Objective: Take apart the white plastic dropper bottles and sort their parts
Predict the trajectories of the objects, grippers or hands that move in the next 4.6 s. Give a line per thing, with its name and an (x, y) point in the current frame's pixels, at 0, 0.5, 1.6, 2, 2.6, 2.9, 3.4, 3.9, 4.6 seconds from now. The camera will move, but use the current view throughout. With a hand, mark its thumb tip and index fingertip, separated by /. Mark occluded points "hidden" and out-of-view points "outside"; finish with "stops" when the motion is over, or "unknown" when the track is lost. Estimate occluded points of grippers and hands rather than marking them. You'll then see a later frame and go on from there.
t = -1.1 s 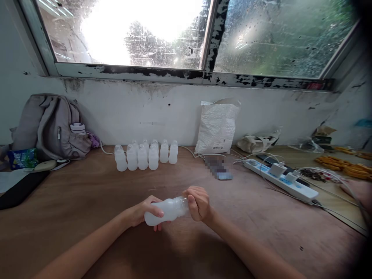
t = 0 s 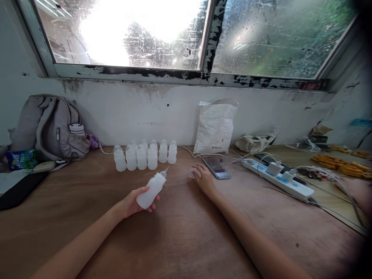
white plastic bottle: (149, 193) (157, 198) (168, 222) (162, 222) (155, 203) (157, 204) (151, 201) (149, 186) (161, 173)
white screw ring: (160, 179) (168, 186) (183, 206) (180, 206) (170, 190) (172, 192) (167, 190) (171, 190) (170, 193)
clear dropper tip: (165, 172) (173, 181) (189, 203) (186, 202) (176, 186) (177, 189) (172, 188) (174, 189) (170, 191)
left hand: (150, 185)/(159, 190) (161, 199)/(164, 194) (166, 239)/(180, 225) (157, 219)/(174, 233) (154, 207)/(165, 207) (156, 207)/(165, 210) (152, 201)/(158, 207) (147, 185)/(155, 187) (166, 183)/(157, 170)
right hand: (194, 171)/(191, 167) (175, 185)/(172, 180) (176, 203)/(183, 207) (181, 217)/(174, 191) (182, 185)/(177, 183) (179, 184)/(181, 191) (175, 186)/(175, 188) (175, 187)/(173, 187) (159, 176)/(162, 169)

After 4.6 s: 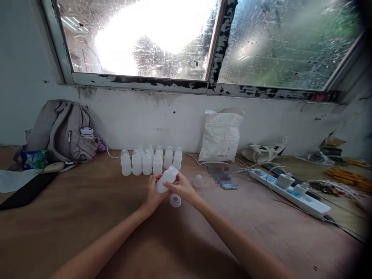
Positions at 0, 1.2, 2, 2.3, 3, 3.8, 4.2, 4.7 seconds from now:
white plastic bottle: (167, 180) (168, 167) stops
white screw ring: (176, 201) (166, 186) (169, 189) (169, 190) (169, 191) (129, 187) (123, 183) (124, 183)
clear dropper tip: (176, 199) (167, 181) (172, 190) (172, 190) (172, 191) (162, 185) stops
left hand: (172, 190)/(163, 176) (168, 185)/(166, 182) (172, 195)/(171, 185) (173, 198)/(171, 187) (172, 199)/(171, 187) (132, 189)/(132, 186) (124, 185)/(124, 181) (136, 175)/(139, 168)
right hand: (165, 183)/(168, 175) (170, 177)/(172, 170) (171, 185)/(172, 188) (171, 185)/(173, 189) (171, 190)/(173, 188) (164, 187)/(162, 183) (164, 187)/(161, 181) (169, 182)/(167, 177)

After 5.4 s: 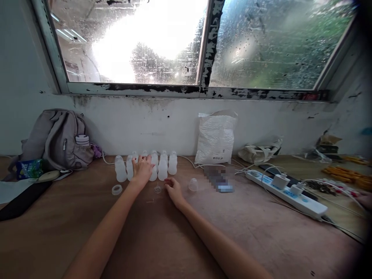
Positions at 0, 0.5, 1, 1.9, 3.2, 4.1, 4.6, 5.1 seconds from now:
white plastic bottle: (153, 170) (160, 185) (159, 177) (153, 193) (152, 195) (167, 194) (165, 191) (160, 181)
clear dome cap: hidden (153, 159) (152, 162) (133, 150) (184, 183) stops
white screw ring: hidden (156, 167) (154, 175) (152, 185) (152, 184) (159, 175) (156, 172) (152, 167)
left hand: (154, 163)/(153, 159) (159, 158)/(158, 156) (162, 158)/(159, 159) (137, 146)/(133, 140) (156, 190)/(155, 181) (169, 165)/(170, 163) (161, 158)/(160, 154) (157, 157)/(154, 154)
right hand: (166, 185)/(164, 181) (158, 190)/(153, 186) (153, 190)/(155, 186) (148, 201)/(151, 191) (187, 184)/(184, 178) (168, 193)/(156, 192) (157, 193)/(153, 188) (160, 172)/(154, 176)

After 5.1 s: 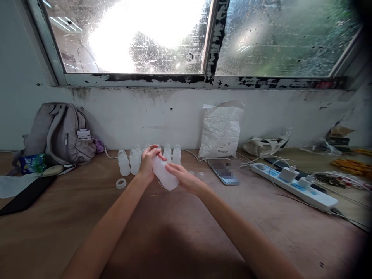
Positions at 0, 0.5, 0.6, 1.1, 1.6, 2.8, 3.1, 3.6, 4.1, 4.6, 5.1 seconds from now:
white plastic bottle: (166, 164) (166, 164) (166, 164) (166, 164) (166, 164) (155, 167) (154, 171) (162, 171) (156, 165) stops
white plastic bottle: (166, 175) (162, 168) (162, 172) (163, 170) (179, 163) (165, 165) stops
white screw ring: (157, 160) (151, 158) (152, 159) (151, 159) (140, 142) (108, 167) (112, 168) (142, 198) (142, 198) (141, 197) (135, 197)
clear dropper tip: hidden hidden hidden hidden (139, 139) hidden hidden (145, 195) (146, 196) (146, 195) (141, 196)
left hand: (162, 150)/(158, 147) (154, 145)/(151, 145) (155, 146)/(152, 145) (152, 144)/(152, 144) (148, 140)/(143, 135) (127, 171)/(125, 171) (132, 172)/(128, 171) (150, 195)/(153, 191) (148, 204)/(147, 194) (148, 202)/(147, 193) (144, 201)/(141, 192)
right hand: (166, 166)/(159, 170) (157, 178)/(162, 164) (165, 166)/(157, 169) (162, 180)/(165, 168) (176, 167)/(179, 161) (152, 168)/(153, 154) (154, 173)/(155, 158) (163, 171)/(163, 156) (155, 166)/(154, 155) (155, 162)/(155, 155) (142, 183)/(145, 179)

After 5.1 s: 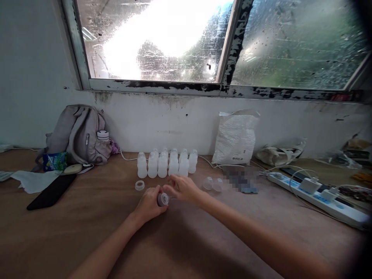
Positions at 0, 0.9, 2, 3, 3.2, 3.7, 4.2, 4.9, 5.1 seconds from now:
white screw ring: (163, 199) (168, 207) (150, 187) stops
clear dropper tip: (164, 199) (171, 206) (189, 188) (184, 188) stops
white plastic bottle: (163, 167) (163, 167) (163, 167) (163, 167) (163, 167) (163, 167) (163, 167) (197, 202) (194, 198)
left hand: (166, 204)/(164, 195) (171, 209)/(170, 203) (153, 190)/(150, 183) (152, 186)/(151, 181) (161, 193)/(164, 191) (163, 166)/(164, 162) (168, 156)/(164, 153) (213, 169)/(214, 160) (211, 167)/(209, 162)
right hand: (166, 186)/(167, 182) (176, 206)/(176, 205) (192, 190)/(188, 184) (186, 188)/(185, 186) (184, 189)/(183, 185) (191, 187)/(185, 181) (195, 178)/(189, 175) (215, 208)/(193, 207) (202, 208)/(192, 204)

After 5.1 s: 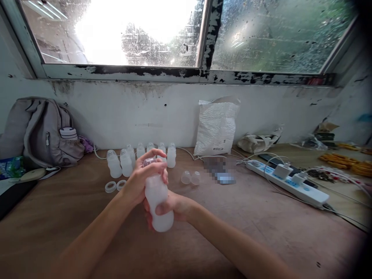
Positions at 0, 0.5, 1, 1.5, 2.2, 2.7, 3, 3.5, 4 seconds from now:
white plastic bottle: (159, 200) (163, 203) (157, 176) (167, 216) (174, 214) (178, 213) (174, 217) (162, 194) (161, 204)
left hand: (167, 166)/(167, 160) (165, 165)/(160, 163) (164, 157)/(160, 157) (167, 179)/(167, 177) unknown

